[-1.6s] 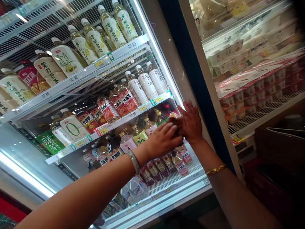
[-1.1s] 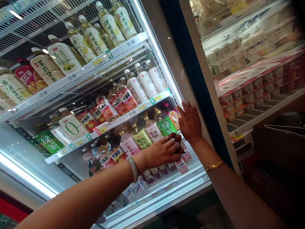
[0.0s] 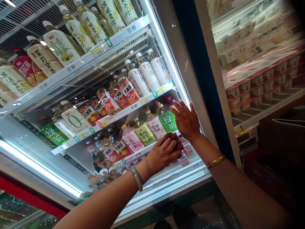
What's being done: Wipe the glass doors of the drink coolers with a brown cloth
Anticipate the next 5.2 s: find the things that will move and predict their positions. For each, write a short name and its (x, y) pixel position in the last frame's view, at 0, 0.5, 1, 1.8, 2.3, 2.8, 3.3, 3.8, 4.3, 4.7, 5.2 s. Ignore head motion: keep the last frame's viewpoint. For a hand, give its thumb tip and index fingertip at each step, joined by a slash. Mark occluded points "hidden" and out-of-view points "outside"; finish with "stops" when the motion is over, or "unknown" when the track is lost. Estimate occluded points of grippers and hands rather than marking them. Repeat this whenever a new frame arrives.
brown cloth: (173, 141) (166, 138) (164, 138) (163, 135) (156, 138) (152, 141) (139, 144) (128, 142) (131, 148) (132, 149) (125, 147)
left hand: (175, 149)/(178, 147) (170, 148)/(172, 146) (169, 148)/(171, 145) (171, 141)/(169, 137) (163, 144)/(161, 139) (159, 148)/(157, 142) (147, 152)/(144, 145) (136, 152)/(134, 145) (138, 156)/(137, 152) (139, 155)/(135, 149) (133, 153)/(128, 148)
right hand: (176, 116)/(168, 107) (172, 119)/(165, 108) (172, 119)/(166, 108) (171, 121)/(164, 113) (166, 126)/(159, 117) (166, 126)/(159, 117) (151, 134)/(142, 127) (151, 134)/(143, 127) (149, 137)/(143, 126) (146, 138)/(141, 127) (138, 145)/(130, 137)

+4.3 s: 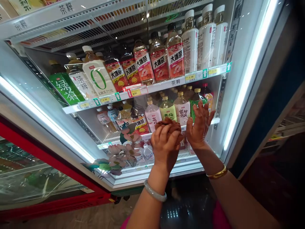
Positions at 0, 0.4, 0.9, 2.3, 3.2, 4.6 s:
brown cloth: (169, 127) (171, 128) (166, 124) (145, 138) (146, 132) (151, 134)
left hand: (177, 137)/(178, 132) (177, 136)/(178, 128) (173, 132)/(173, 125) (152, 144)/(150, 138) (156, 141)/(156, 135) (160, 145)/(160, 138)
right hand: (191, 119)/(194, 106) (189, 119)/(193, 106) (177, 125)/(173, 114) (160, 131)/(155, 120) (161, 130)/(161, 117) (163, 130)/(161, 117)

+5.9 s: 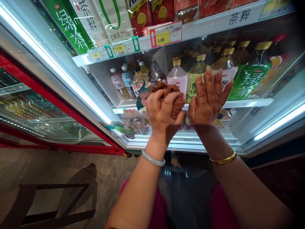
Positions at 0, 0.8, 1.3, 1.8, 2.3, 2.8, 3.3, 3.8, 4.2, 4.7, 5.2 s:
brown cloth: (170, 96) (185, 97) (173, 90) (167, 92) (155, 97) (152, 95) (156, 95) (162, 85) (181, 47) (173, 50) (176, 52)
left hand: (180, 109)/(177, 96) (190, 105)/(191, 94) (180, 92)/(178, 78) (179, 107)/(169, 78) (157, 108)/(141, 80) (153, 106)/(141, 84) (151, 104)/(145, 83) (151, 99)/(146, 74) (150, 88)/(139, 57) (142, 56)/(122, 5) (144, 61)/(126, 14)
right hand: (193, 99)/(198, 77) (196, 97)/(198, 78) (172, 111)/(173, 85) unknown

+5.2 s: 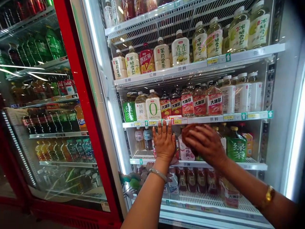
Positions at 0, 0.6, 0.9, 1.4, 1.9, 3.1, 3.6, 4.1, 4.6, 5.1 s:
brown cloth: (191, 136) (184, 117) (185, 136) (185, 133) (181, 131) (187, 139) (186, 136) (187, 131) (191, 130) (202, 126)
right hand: (191, 142)/(185, 140) (182, 129)/(180, 122) (185, 142)/(182, 140) (184, 139)/(182, 136) (179, 139)/(177, 136) (187, 145)/(184, 144) (185, 143)/(183, 140) (185, 138)/(184, 134) (189, 136)/(188, 131) (199, 134)/(199, 129)

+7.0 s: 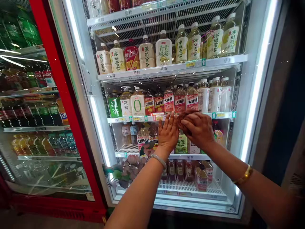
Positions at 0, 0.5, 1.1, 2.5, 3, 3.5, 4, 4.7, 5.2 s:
brown cloth: (186, 121) (189, 120) (189, 123) (210, 128) (223, 122) (225, 120) (223, 122) (258, 126) (270, 129)
left hand: (177, 127)/(177, 114) (178, 128)/(177, 115) (178, 128)/(177, 115) (187, 132)/(189, 117) (208, 126)/(210, 111) (208, 128)/(213, 113) (208, 128)/(212, 114) (229, 139)/(230, 123) (254, 141)/(255, 124)
right hand: (184, 127)/(184, 122) (187, 127)/(186, 122) (188, 129)/(187, 123) (208, 132)/(208, 127) (221, 128)/(221, 123) (221, 126)/(222, 120) (222, 127)/(221, 121) (256, 130)/(253, 124) (264, 132)/(263, 125)

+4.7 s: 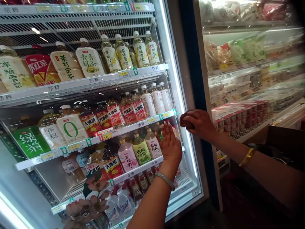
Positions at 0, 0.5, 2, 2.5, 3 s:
brown cloth: (187, 120) (194, 120) (200, 144) (202, 170) (198, 175)
left hand: (173, 138)/(170, 124) (188, 133)/(185, 119) (199, 164)/(193, 150) (197, 181)/(193, 169) (192, 186)/(189, 173)
right hand: (187, 124)/(184, 119) (192, 124)/(190, 119) (199, 152)/(197, 146) (200, 175)/(198, 168) (197, 181)/(193, 176)

